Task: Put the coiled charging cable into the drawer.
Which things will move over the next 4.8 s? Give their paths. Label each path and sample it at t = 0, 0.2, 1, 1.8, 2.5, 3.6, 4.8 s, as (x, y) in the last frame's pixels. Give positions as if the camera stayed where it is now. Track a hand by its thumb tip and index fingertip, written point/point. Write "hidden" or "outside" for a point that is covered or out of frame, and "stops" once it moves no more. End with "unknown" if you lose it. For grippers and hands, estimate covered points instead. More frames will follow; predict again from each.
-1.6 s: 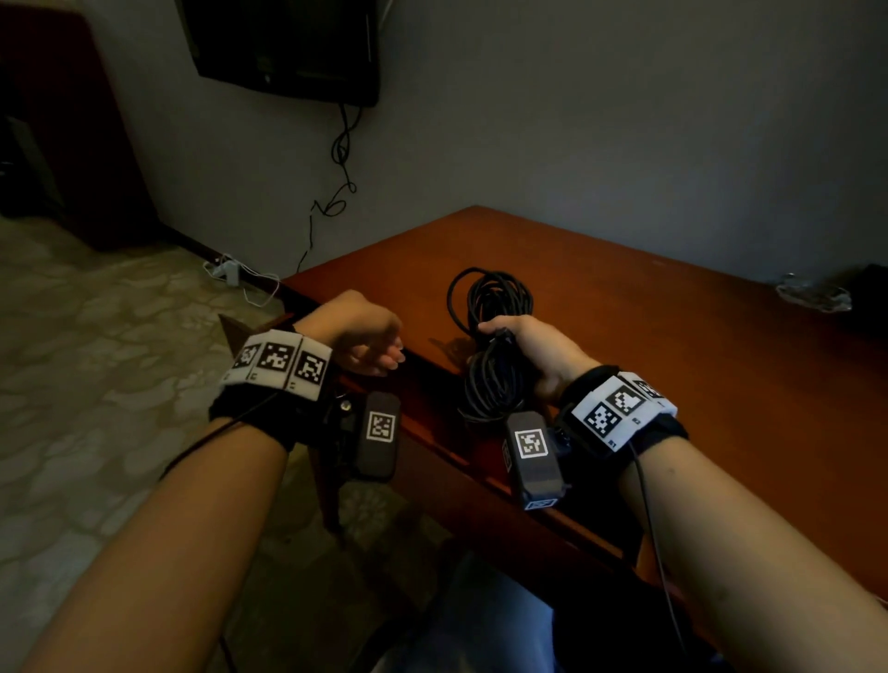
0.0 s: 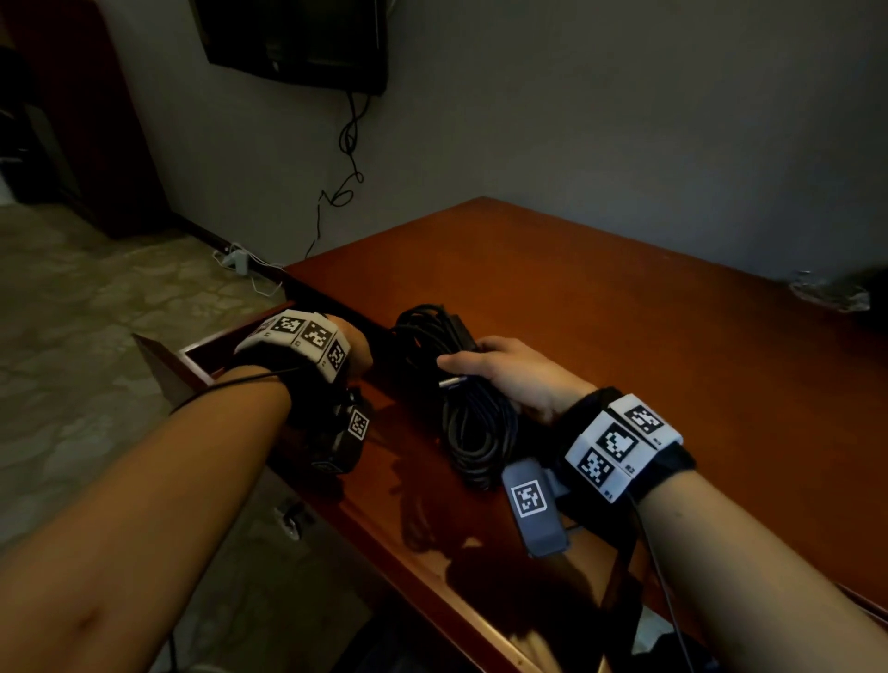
coiled black charging cable: (455, 391) (430, 406) (420, 416) (406, 419) (395, 379) hidden hidden
wooden desk drawer: (395, 500) (395, 500) (395, 500) (384, 506) (382, 488) (432, 435) (437, 434)
right hand: (443, 357)/(463, 355) (412, 393)/(427, 369) (438, 437)/(425, 432) (343, 460)/(358, 388) (378, 521)/(380, 396) (462, 437)/(465, 357) (451, 395)/(482, 365)

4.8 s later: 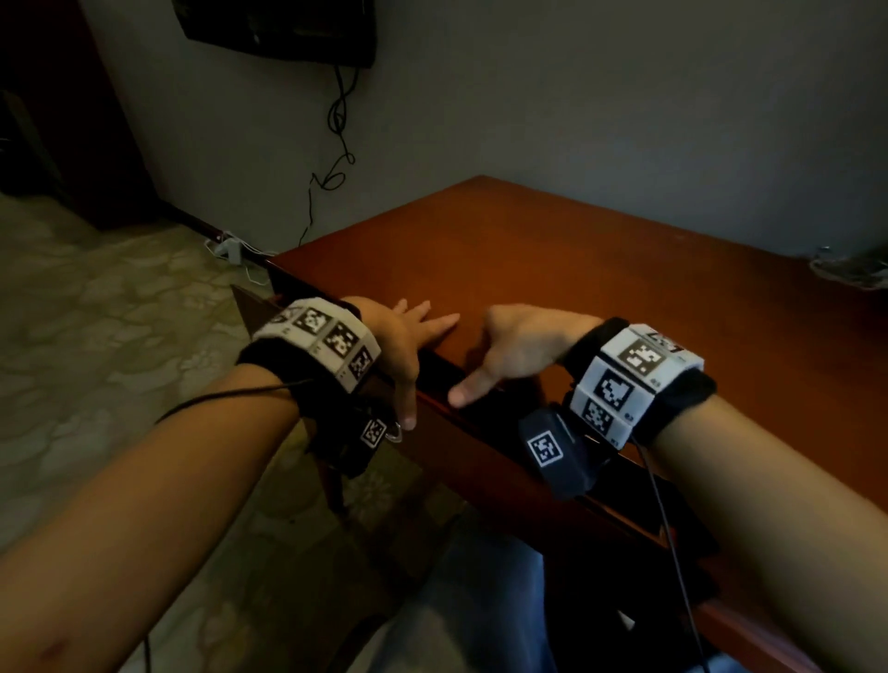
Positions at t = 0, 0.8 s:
wooden desk drawer: (437, 437) (460, 410)
left hand: (413, 420)/(456, 316) (449, 388)/(463, 312)
right hand: (450, 397)/(483, 361) (497, 405)/(501, 361)

